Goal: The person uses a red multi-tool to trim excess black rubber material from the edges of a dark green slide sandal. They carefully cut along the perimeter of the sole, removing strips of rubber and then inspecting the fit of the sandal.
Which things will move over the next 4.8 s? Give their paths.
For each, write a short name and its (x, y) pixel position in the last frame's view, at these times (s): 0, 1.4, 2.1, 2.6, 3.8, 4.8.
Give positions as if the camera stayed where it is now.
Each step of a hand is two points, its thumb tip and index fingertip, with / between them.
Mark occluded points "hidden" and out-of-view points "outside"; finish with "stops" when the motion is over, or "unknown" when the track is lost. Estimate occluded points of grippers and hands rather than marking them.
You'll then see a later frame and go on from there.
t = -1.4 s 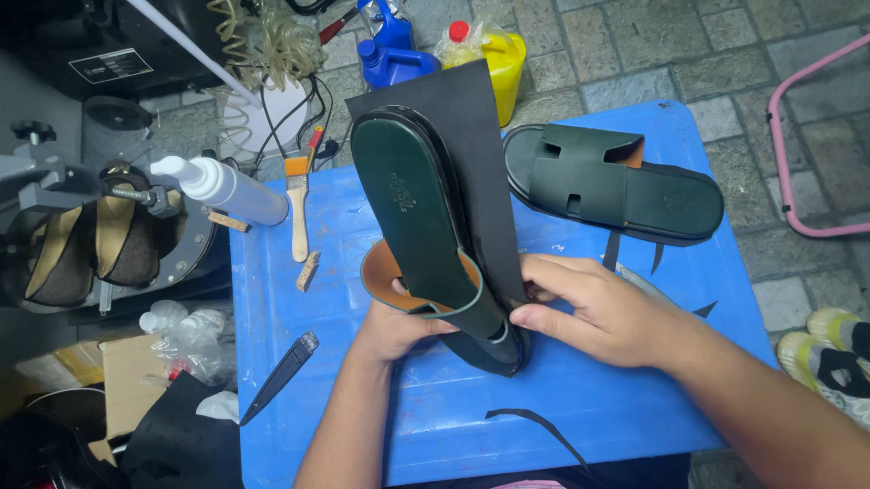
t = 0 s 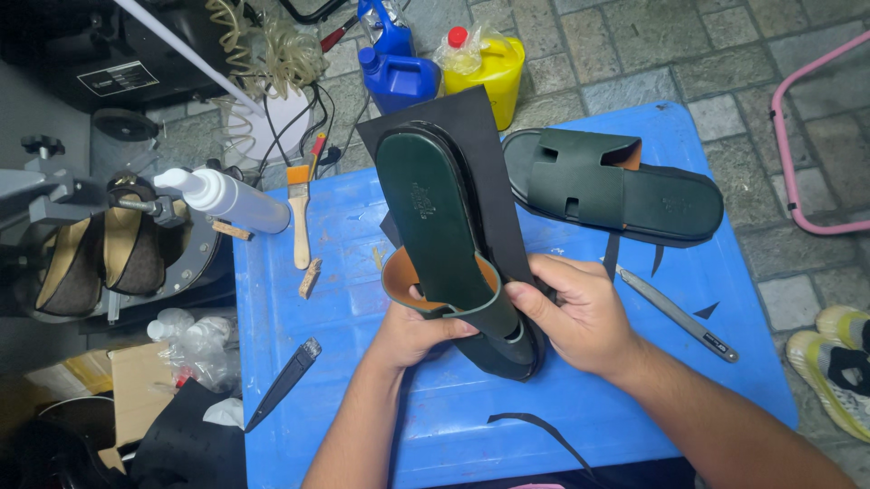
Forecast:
dark green slide sandal: (449, 254) (472, 258) (478, 266) (492, 274) (507, 273) (516, 274)
black rubber sole sheet: (489, 197) (495, 190) (501, 189) (518, 190) (542, 190) (551, 189)
red thread snips: hidden (536, 265) (535, 260) hidden hidden (555, 212)
left hand: (473, 331)/(470, 285) (480, 315)/(483, 272) (485, 322)/(494, 275) (494, 326)/(506, 281) (519, 335)/(513, 289) (525, 336)/(517, 283)
right hand: (514, 293)/(513, 283) (530, 274)/(509, 250) (533, 274)/(518, 249) (544, 266)/(519, 233) (554, 246)/(530, 227) (560, 227)/(530, 208)

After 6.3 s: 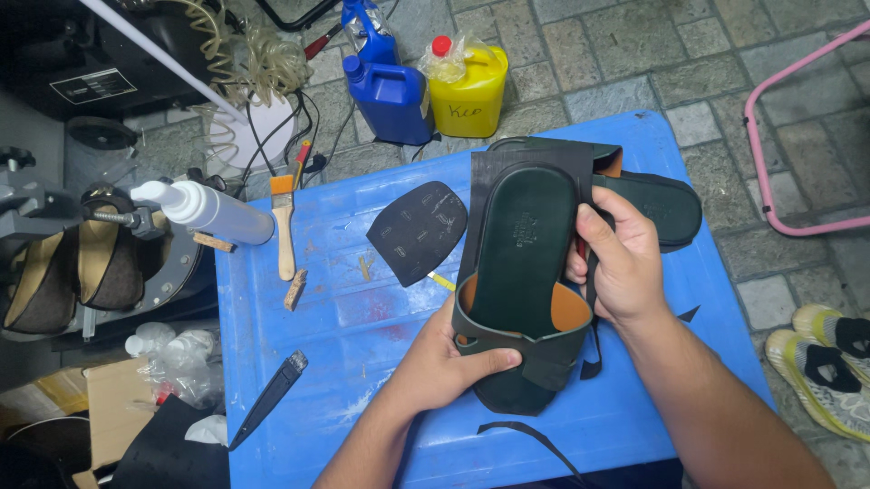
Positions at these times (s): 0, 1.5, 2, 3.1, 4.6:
dark green slide sandal: (521, 288) (512, 297) (511, 293) (497, 299) (481, 311)
black rubber sole sheet: (478, 204) (480, 212) (477, 212) (476, 218) (471, 226)
red thread snips: (582, 247) (579, 262) (586, 270) (590, 231) (600, 274)
long black rubber strip: (593, 346) (595, 316) (592, 316) (585, 326) (592, 342)
left hand: (517, 361)/(505, 285) (490, 367)/(488, 285) (492, 362)/(487, 282) (469, 366)/(477, 284) (444, 380)/(457, 294)
right hand: (585, 212)/(567, 198) (589, 217)/(567, 205) (594, 207)/(578, 213) (598, 211)/(580, 227) (579, 227)/(555, 214)

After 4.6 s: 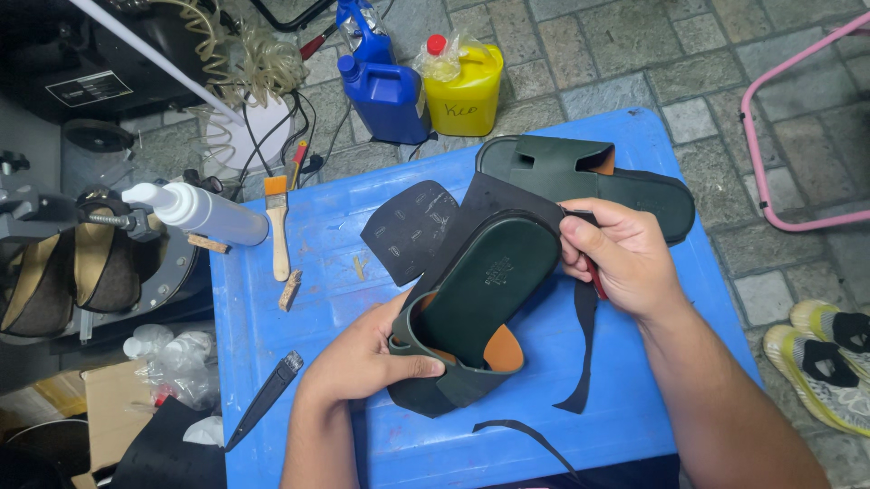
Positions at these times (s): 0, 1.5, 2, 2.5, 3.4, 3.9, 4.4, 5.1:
dark green slide sandal: (476, 310) (393, 324) (389, 300) (433, 320) (470, 300) (471, 302) (466, 319) (460, 338)
black rubber sole sheet: (465, 224) (382, 248) (369, 208) (454, 204) (517, 236) (518, 240) (515, 257) (535, 277)
red thread snips: (594, 272) (503, 282) (529, 260) (524, 258) (595, 270) (591, 273) (597, 281) (607, 275)
long black rubber strip: (586, 340) (486, 333) (498, 375) stops
left hand: (439, 378)/(451, 292) (360, 395)/(375, 310) (369, 369)/(372, 288) (407, 382)/(403, 286) (423, 397)/(403, 261) (418, 383)/(408, 264) (494, 295)/(474, 232) (531, 324)/(513, 291)
right hand: (572, 224)/(548, 212) (506, 239)/(475, 189) (502, 247)/(521, 205) (483, 253)/(486, 223) (547, 266)/(548, 257) (549, 270)/(535, 259) (556, 294)/(541, 267) (590, 302)/(563, 268)

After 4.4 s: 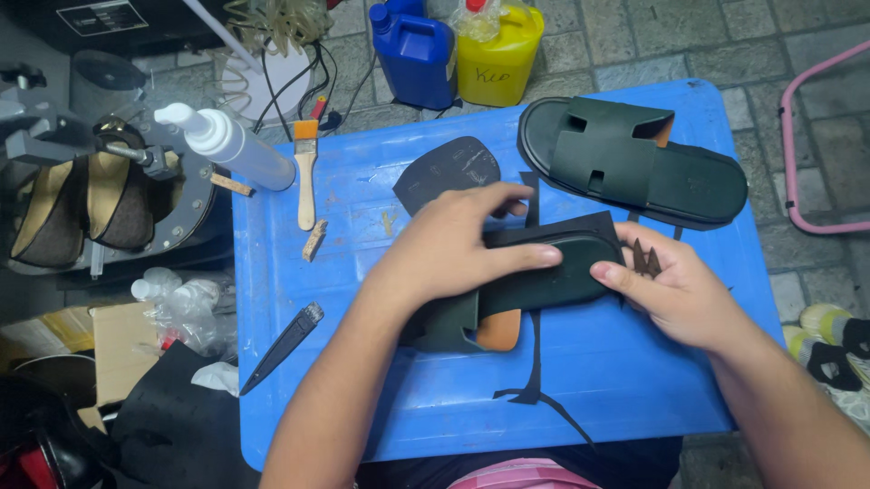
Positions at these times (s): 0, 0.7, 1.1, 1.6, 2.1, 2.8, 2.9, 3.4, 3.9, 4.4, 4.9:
dark green slide sandal: (506, 288) (501, 307) (507, 309) (505, 311) (507, 314) (505, 321) (505, 323) (505, 331) stops
black rubber sole sheet: (564, 228) (589, 249) (594, 252) (592, 251) (590, 256) (579, 267) (579, 267) (574, 278) (576, 275) (578, 283) (597, 284)
red thread snips: (646, 261) (661, 255) (629, 259) (630, 260) (634, 266) (624, 272) (624, 271) (621, 277) (614, 276) (617, 273) (625, 263)
left hand: (548, 263)/(526, 198) (581, 297)/(560, 262) (583, 301)/(565, 266) (585, 300)/(564, 265) (586, 306)/(564, 268) (592, 319)/(568, 280) (595, 318)/(568, 280) (597, 331)/(567, 288) (595, 329)/(574, 242) (593, 338)/(583, 192) (588, 335)/(570, 195)
right hand: (601, 270)/(585, 242) (640, 281)/(611, 245) (628, 268)/(603, 269) (629, 275)/(600, 266) (618, 279)/(590, 260) (616, 291)/(591, 268) (617, 292)/(593, 270) (611, 302)/(581, 274) (610, 294)/(586, 274) (605, 296)/(577, 277) (615, 271)/(592, 256)

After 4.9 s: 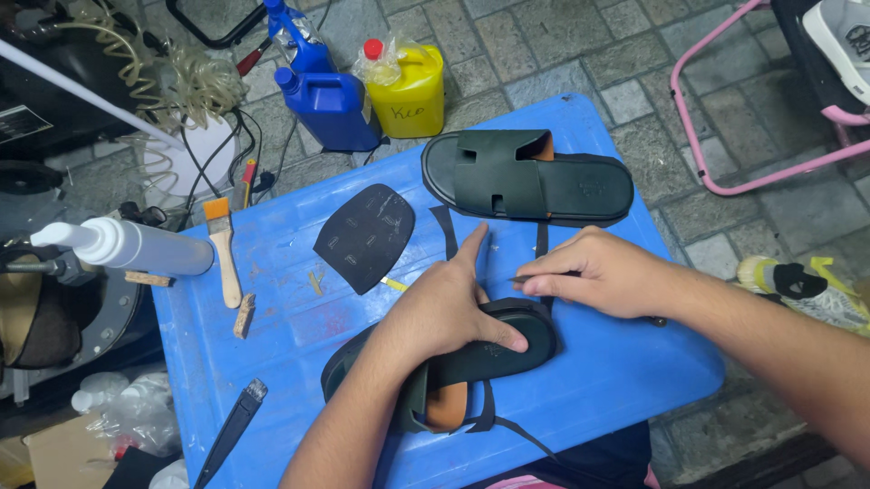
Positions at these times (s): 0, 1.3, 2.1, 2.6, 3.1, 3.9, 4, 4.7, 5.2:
dark green slide sandal: (446, 365) (362, 324) stops
dark green slide sandal: (527, 178) (527, 178) (527, 178) (527, 176) (517, 169) (508, 178) stops
black rubber sole sheet: (517, 304) (414, 265) stops
red thread snips: (541, 278) (641, 268) (672, 202) (659, 156) (645, 118) (687, 232) (671, 260) (628, 261) (653, 267)
gray utility knife: hidden (604, 290) (640, 261) (661, 245) (648, 192) hidden hidden hidden (679, 302)
long black rubber strip: (487, 401) (497, 261) (531, 282) (574, 282) (524, 314) (493, 316) (488, 319) (555, 334) (430, 418)
curved black rubber strip: (510, 425) (510, 425) (510, 425) (510, 425) (510, 425) (510, 425) (510, 425) (510, 425) (557, 456)
small triangular rubber scrap: hidden (654, 285) (654, 285) (654, 285) (654, 285) (654, 285) (654, 285) (612, 284) (616, 294)
left hand: (516, 356)/(481, 223) (481, 297)/(469, 272) (517, 293)/(497, 276) (547, 303)/(544, 267) (651, 316)/(603, 255) (567, 299)/(582, 264) (567, 299)/(576, 268) (539, 315)/(542, 304) (516, 447)/(519, 434)
right hand: (533, 288)/(513, 276) (625, 266)/(609, 251) (624, 225)/(647, 212) (594, 190)/(635, 183) (585, 156)/(617, 151) (643, 255)/(658, 241) (625, 285)/(641, 262) (610, 275)/(627, 267) (638, 277)/(635, 276)

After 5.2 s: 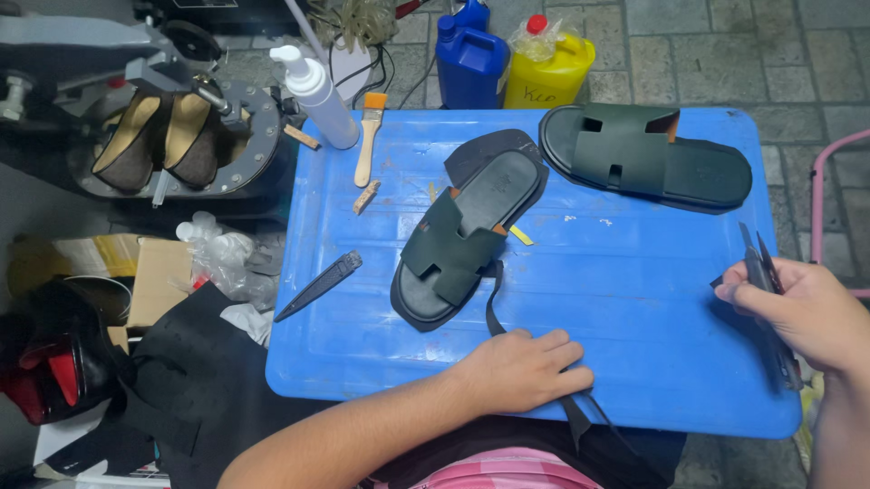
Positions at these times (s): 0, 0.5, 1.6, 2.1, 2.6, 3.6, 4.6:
dark green slide sandal: (466, 235) (466, 235) (466, 235) (466, 235) (458, 223) (452, 230) (436, 248)
black rubber sole sheet: (523, 206) (523, 206) (523, 206) (523, 206) (424, 312) (407, 310) (373, 307)
red thread snips: (765, 269) (699, 264) (594, 284) (545, 269) stops
gray utility knife: (772, 319) (712, 303) (592, 270) (595, 288) stops
black rubber half-sole pad: (476, 153) (476, 153) (476, 153) (476, 153) (382, 217) (216, 329) hidden
long black rubber strip: (500, 329) (481, 339) (535, 360) (102, 431) hidden hidden hidden
curved black rubber strip: (601, 412) (567, 380) (516, 336) hidden hidden hidden hidden
small triangular rubber scrap: (716, 283) (658, 277) hidden hidden hidden hidden hidden
left hand: (567, 388)/(573, 377) (548, 373)/(546, 357) (513, 361)/(514, 345) (152, 430)/(143, 441) (142, 453)/outside (183, 340)/(151, 328) (248, 334)/(262, 309)
right hand: (730, 289)/(725, 289) (679, 284)/(680, 278) (623, 303)/(621, 257) (511, 130)/(482, 111) (477, 131)/(466, 124) (519, 225)/(490, 194) (502, 255)/(461, 210)

